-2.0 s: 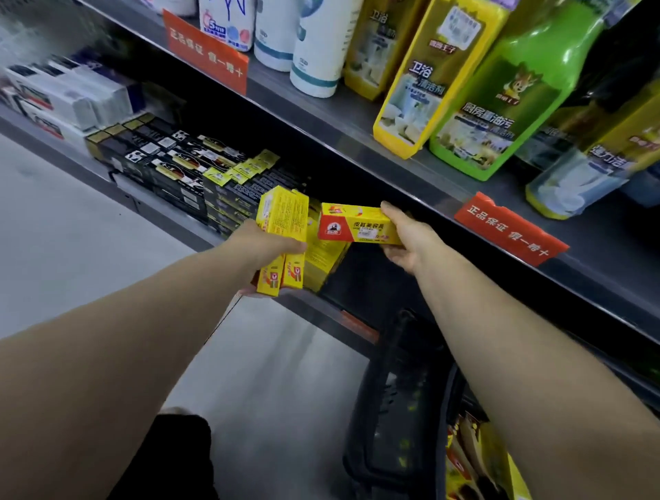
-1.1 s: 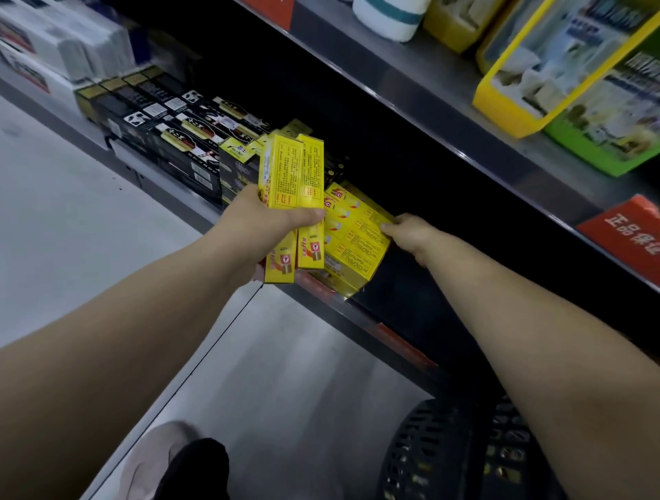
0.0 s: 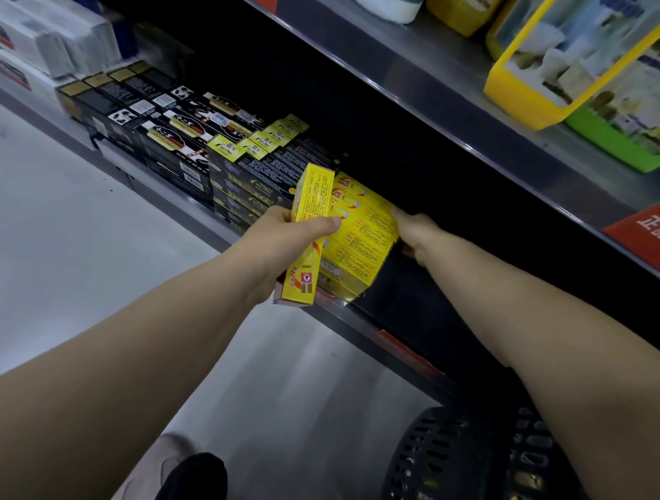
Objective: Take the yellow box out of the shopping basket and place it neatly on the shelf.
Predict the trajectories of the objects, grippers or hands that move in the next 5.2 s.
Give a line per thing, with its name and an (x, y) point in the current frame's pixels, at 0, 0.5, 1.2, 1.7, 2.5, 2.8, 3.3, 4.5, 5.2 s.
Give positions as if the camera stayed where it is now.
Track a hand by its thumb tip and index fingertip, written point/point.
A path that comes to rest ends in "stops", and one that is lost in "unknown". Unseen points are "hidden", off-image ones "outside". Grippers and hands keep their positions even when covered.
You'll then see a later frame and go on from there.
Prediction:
slim yellow box with red end: (306, 235) (318, 244) (389, 187) (372, 186) stops
left hand: (337, 217)/(314, 222) (350, 226)/(320, 223) (342, 253)/(339, 235) (356, 252)/(361, 235) outside outside outside outside outside
right hand: (390, 204)/(393, 220) (348, 248)/(321, 178) (410, 198)/(414, 184) (394, 217)/(392, 203) outside outside outside outside outside

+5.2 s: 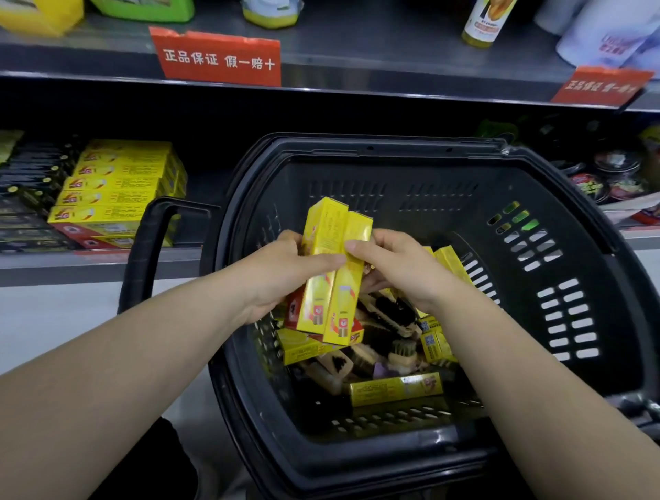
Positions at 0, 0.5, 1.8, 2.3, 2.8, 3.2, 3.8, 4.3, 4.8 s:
slim yellow box with red end: (321, 266) (316, 257) outside outside outside outside outside outside outside
slim yellow box with red end: (348, 278) (344, 272) outside outside outside outside outside (101, 167) (87, 179)
slim yellow box with red end: (396, 389) (396, 389) (111, 151) (81, 180) (88, 209) (85, 205) (78, 202) (71, 200) (71, 200)
left hand: (347, 261)/(321, 246) (347, 268)/(319, 235) outside outside outside outside outside outside outside
right hand: (342, 245)/(350, 261) (387, 383)/(366, 369) (145, 126)/(168, 138) (85, 187)/(132, 160) (128, 219)/(128, 189) (133, 216)/(132, 183) outside (94, 142)/(131, 153) (112, 216)/(114, 169)

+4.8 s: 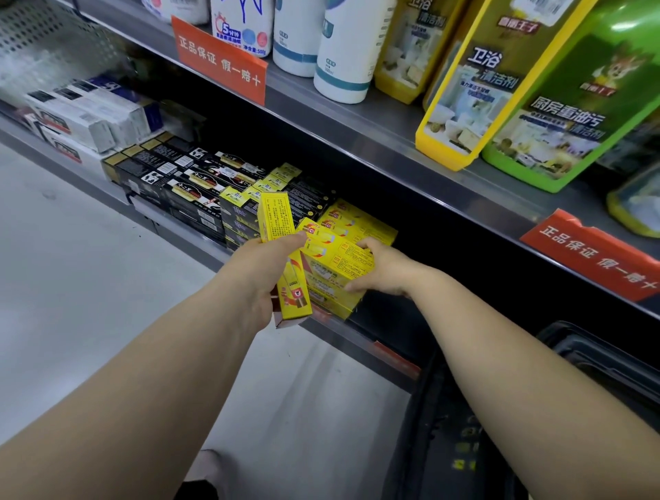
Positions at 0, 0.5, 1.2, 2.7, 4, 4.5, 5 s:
slim yellow box with red end: (285, 258) (346, 245) (347, 228) stops
slim yellow box with red end: hidden hidden hidden (613, 485) (577, 448) (607, 452) (579, 424)
left hand: (307, 227)/(293, 239) (319, 226)/(294, 228) (339, 255)/(345, 252) (647, 464)/(595, 428) (647, 456)/(606, 425) outside/(615, 411) outside/(595, 399)
right hand: (340, 287)/(355, 240) (356, 263)/(363, 235) (361, 245)/(365, 226) outside unknown

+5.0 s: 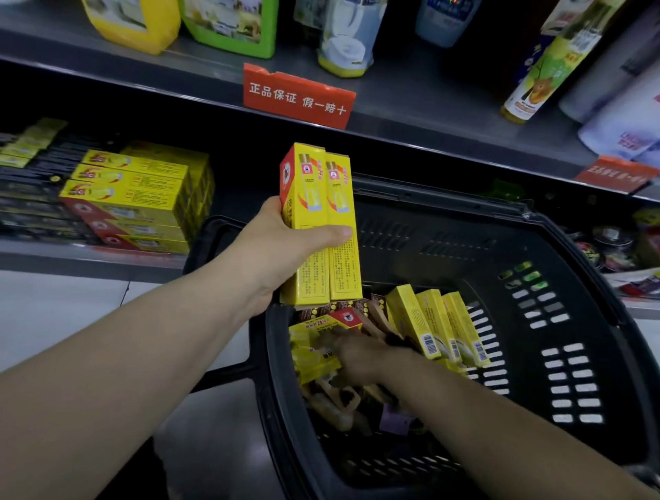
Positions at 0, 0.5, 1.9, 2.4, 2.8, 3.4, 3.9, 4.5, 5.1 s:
slim yellow box with red end: (304, 224) (306, 225) (49, 220) (48, 213) (71, 188) (86, 197) (91, 178) (164, 124) (160, 130)
slim yellow box with red end: (342, 227) (343, 227) (86, 198) (83, 191) (88, 165) (157, 140) (152, 141) stops
slim yellow box with red end: (318, 361) (326, 338) (162, 133) (141, 154) stops
left hand: (350, 231)/(317, 205) (351, 227)/(319, 205) (76, 183)/(62, 195) (73, 177)/(60, 189) (84, 153)/(91, 161) (63, 160)/(79, 177) (83, 155)/(93, 175) (122, 206)/(129, 205) (132, 168)/(137, 155)
right hand: (332, 380)/(316, 340) (343, 336)/(327, 310) (175, 137)/(182, 117) (160, 159)/(167, 148) (85, 193)/(68, 154) (177, 151)/(169, 139) (79, 180)/(86, 157) (182, 127)/(188, 112) (186, 145)/(162, 131)

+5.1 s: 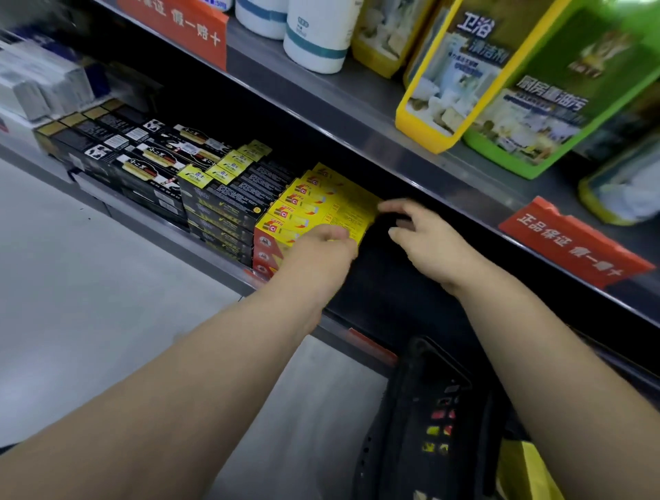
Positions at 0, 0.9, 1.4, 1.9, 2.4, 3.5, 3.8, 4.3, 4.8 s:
slim yellow box with red end: hidden (440, 428) (447, 440) outside (416, 292) (300, 224) (298, 226) (300, 223) (303, 229)
left hand: (351, 244)/(353, 227) (529, 499)/(537, 485) (527, 499)/(535, 482) (636, 484)/(613, 384) (395, 249)/(376, 235) (329, 285)/(330, 281) (334, 287)/(334, 288) (340, 295)/(335, 293) (402, 301)/(406, 285)
right hand: (392, 227)/(374, 205) (424, 431)/(417, 423) (424, 426)/(423, 428) outside/(630, 491) (427, 321)/(424, 275) (317, 253)/(321, 209) (319, 262)/(322, 211) (325, 256)/(327, 210) (406, 276)/(418, 238)

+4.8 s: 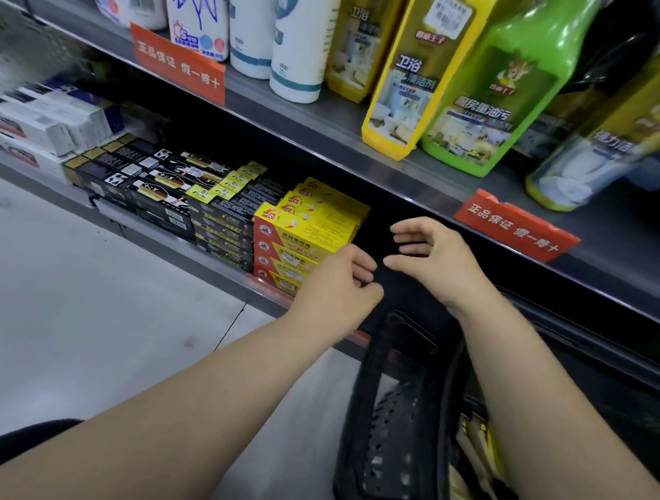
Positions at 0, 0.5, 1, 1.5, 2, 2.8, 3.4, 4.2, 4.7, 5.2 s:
wide yellow box with shoe picture: (546, 487) (546, 487) (527, 464) (586, 490) outside outside (548, 466) (609, 471) (564, 380) (331, 287)
wide yellow box with shoe picture: outside outside outside hidden hidden hidden (552, 480) (630, 485) (607, 384) (438, 275)
left hand: (377, 282)/(379, 269) (602, 478)/(610, 474) outside/(583, 499) (603, 492)/(534, 458) (580, 491)/outside (617, 498)/(554, 429) (566, 457)/(541, 434) (617, 437)/(581, 423) outside/(548, 329) (349, 253)/(324, 253)
right hand: (382, 263)/(389, 231) (559, 471)/(555, 458) (535, 497)/(551, 485) outside outside (611, 477)/(577, 469) (558, 497)/outside (651, 477)/(639, 473) (654, 385)/(590, 378) (442, 268)/(438, 273)

